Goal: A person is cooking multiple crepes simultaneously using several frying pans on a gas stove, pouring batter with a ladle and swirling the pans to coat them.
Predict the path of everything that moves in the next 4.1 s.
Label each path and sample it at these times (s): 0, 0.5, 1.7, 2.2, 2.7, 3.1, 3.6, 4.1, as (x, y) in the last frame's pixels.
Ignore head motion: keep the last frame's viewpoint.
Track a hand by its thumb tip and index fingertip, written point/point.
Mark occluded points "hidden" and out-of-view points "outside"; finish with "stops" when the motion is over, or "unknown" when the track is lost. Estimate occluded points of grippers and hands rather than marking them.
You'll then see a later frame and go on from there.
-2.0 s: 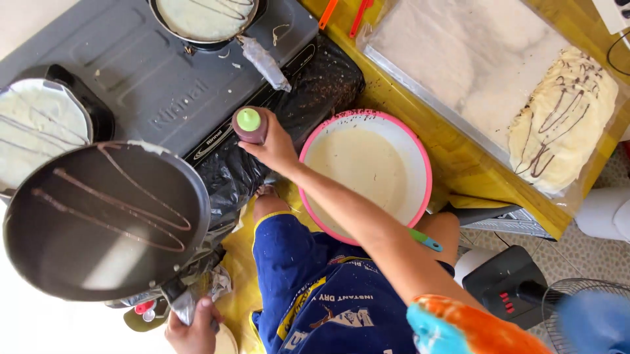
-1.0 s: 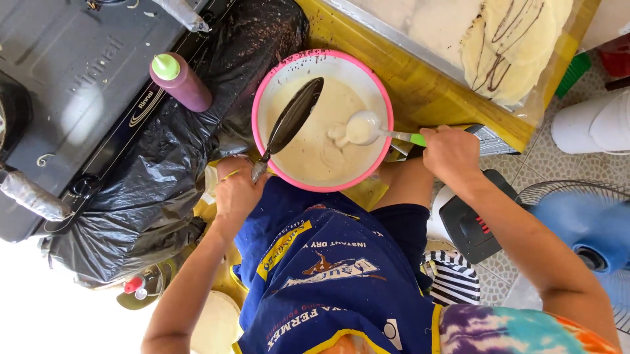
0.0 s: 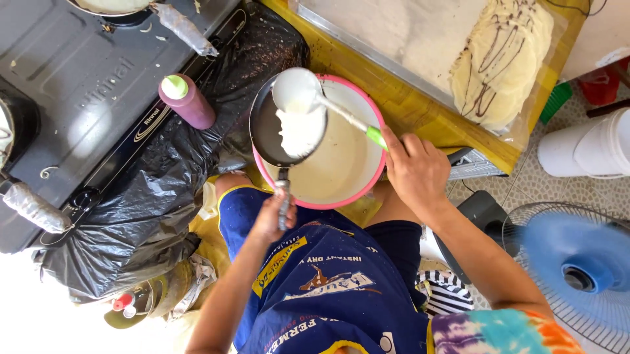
black frying pan with wrapped handle: (287, 122) (330, 125) (318, 139) (338, 135) (316, 128) (316, 134) (296, 127) (272, 93)
black frying pan with wrapped handle: (5, 133) (5, 133) (5, 133) (5, 133) (5, 133) (5, 133) (5, 133) outside
metal ladle with green handle: (345, 114) (354, 128) (395, 130) (388, 115) (392, 142) (351, 187) (360, 191) (369, 196)
left hand: (284, 188)/(293, 202) (307, 164)/(305, 185) (298, 191)/(289, 203) (310, 195)/(301, 209) (292, 197)/(271, 203) (275, 184)/(253, 189) (277, 186)/(272, 190) (234, 174)/(232, 182)
right hand: (395, 148)/(384, 131) (398, 165)/(392, 146) (418, 171)/(425, 152) (415, 167)/(413, 149) (414, 178)/(417, 163) (368, 201)/(366, 199) (331, 187)/(323, 174) outside

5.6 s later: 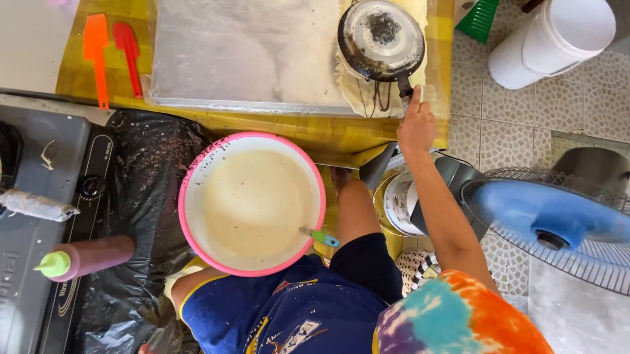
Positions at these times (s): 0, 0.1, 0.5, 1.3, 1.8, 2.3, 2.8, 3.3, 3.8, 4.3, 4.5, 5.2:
black frying pan with wrapped handle: (381, 40) (382, 35) (255, 55) (127, 307) (260, 211) (286, 198) (179, 228) (140, 318) (244, 212) (233, 187) (243, 185) (217, 177)
metal ladle with green handle: (319, 236) (319, 236) (319, 236) (319, 236) (319, 236) (319, 236) (319, 236) (312, 225) (306, 215) (296, 212) (264, 225) (211, 234)
squeeze bottle with green cap: (89, 258) (89, 258) (89, 258) (93, 255) (268, 260) (297, 232) (206, 231) (95, 267) stops
right hand: (405, 119)/(422, 86) (411, 113)/(423, 81) (305, 158)/(299, 171) (98, 275)/(95, 229) (266, 282)/(262, 241) (294, 251)/(298, 215) (182, 260)/(189, 210) (139, 281)/(131, 232) (327, 210)/(327, 209) (344, 207)/(341, 193) (321, 222)/(311, 205) (291, 224)/(270, 218)

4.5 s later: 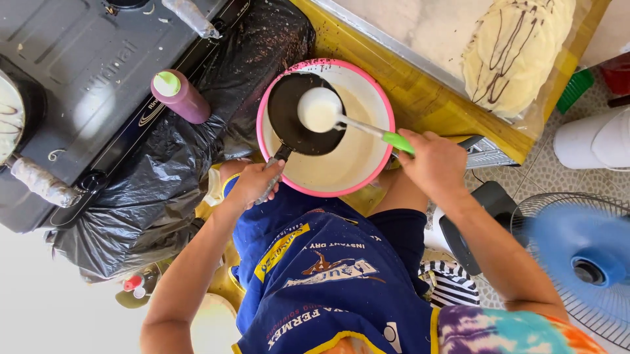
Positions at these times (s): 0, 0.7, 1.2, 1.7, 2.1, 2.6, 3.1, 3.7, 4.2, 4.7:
black frying pan with wrapped handle: (306, 114) (286, 94) (330, 120) (334, 111) (342, 111) (325, 110) (314, 114) (321, 125) (300, 118) outside
metal ladle with green handle: (360, 126) (344, 93) (361, 111) (395, 99) (389, 91) (368, 105) (383, 142) (367, 172) (385, 177) (385, 177)
left hand: (284, 162)/(280, 179) (291, 171)/(299, 184) (307, 152)/(304, 175) (305, 175)/(299, 189) (310, 175)/(307, 191) (304, 174)/(296, 187) (291, 177)/(268, 183) (278, 169)/(269, 179) (294, 178)/(281, 191) (212, 29)/(222, 47)
right hand: (400, 154)/(401, 135) (396, 130)/(388, 112) (394, 148)/(395, 128) (415, 144)/(426, 124) (410, 135)/(423, 117) (389, 145)/(399, 130) (401, 168)/(405, 155) (376, 179)/(381, 185) (245, 23)/(243, 14) outside

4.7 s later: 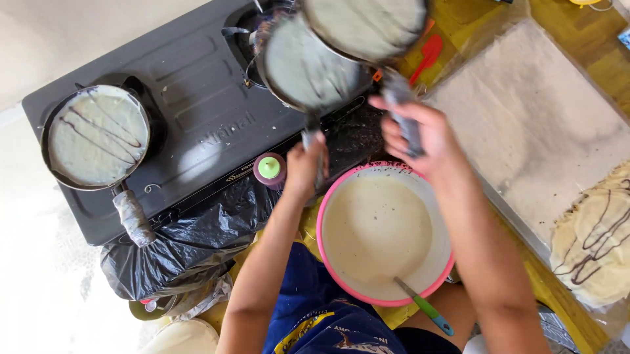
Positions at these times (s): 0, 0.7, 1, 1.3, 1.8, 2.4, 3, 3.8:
black frying pan with wrapped handle: (313, 61) (267, 57) stops
black frying pan with wrapped handle: (366, 20) outside outside outside (426, 148) (186, 224) (386, 265) (271, 214)
squeeze bottle with green cap: (271, 170) (271, 170) (271, 170) (271, 170) (271, 170) (273, 165) (420, 264) (372, 228)
left hand: (321, 137)/(323, 151) (304, 142)/(327, 150) (342, 229)/(362, 252) (347, 241)/(361, 258) (437, 304)/(422, 258) (217, 324)/(213, 338) (347, 325)/(335, 332) (270, 310)/(263, 320)
right hand: (394, 112)/(373, 106) (579, 337)/(570, 319) (582, 314)/outside (588, 314)/outside (446, 261)/(417, 272) (259, 184)/(285, 153) (417, 301)/(423, 253) (355, 243)/(377, 197)

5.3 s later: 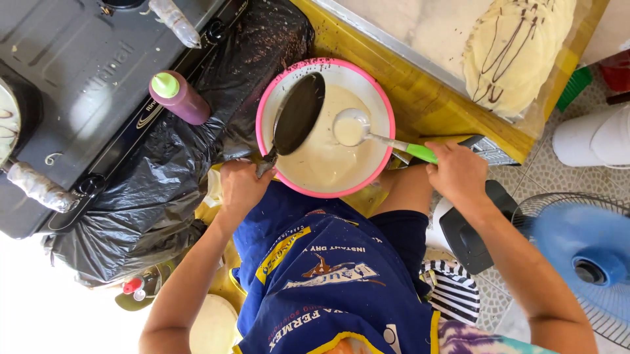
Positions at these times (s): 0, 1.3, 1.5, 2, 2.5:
black frying pan with wrapped handle: (298, 113) (332, 101) (341, 128) (349, 118) (321, 122)
metal ladle with green handle: (386, 141) (354, 125) (371, 119) (393, 115) (393, 141)
left hand: (273, 171)/(257, 181) (313, 156)/(314, 175) (319, 169)/(311, 186) (323, 184)/(316, 197) (297, 181)/(278, 185)
right hand: (430, 167)/(427, 149) (404, 164)/(400, 143) (407, 163)/(409, 139) (427, 166)/(432, 141) (424, 171)/(424, 157)

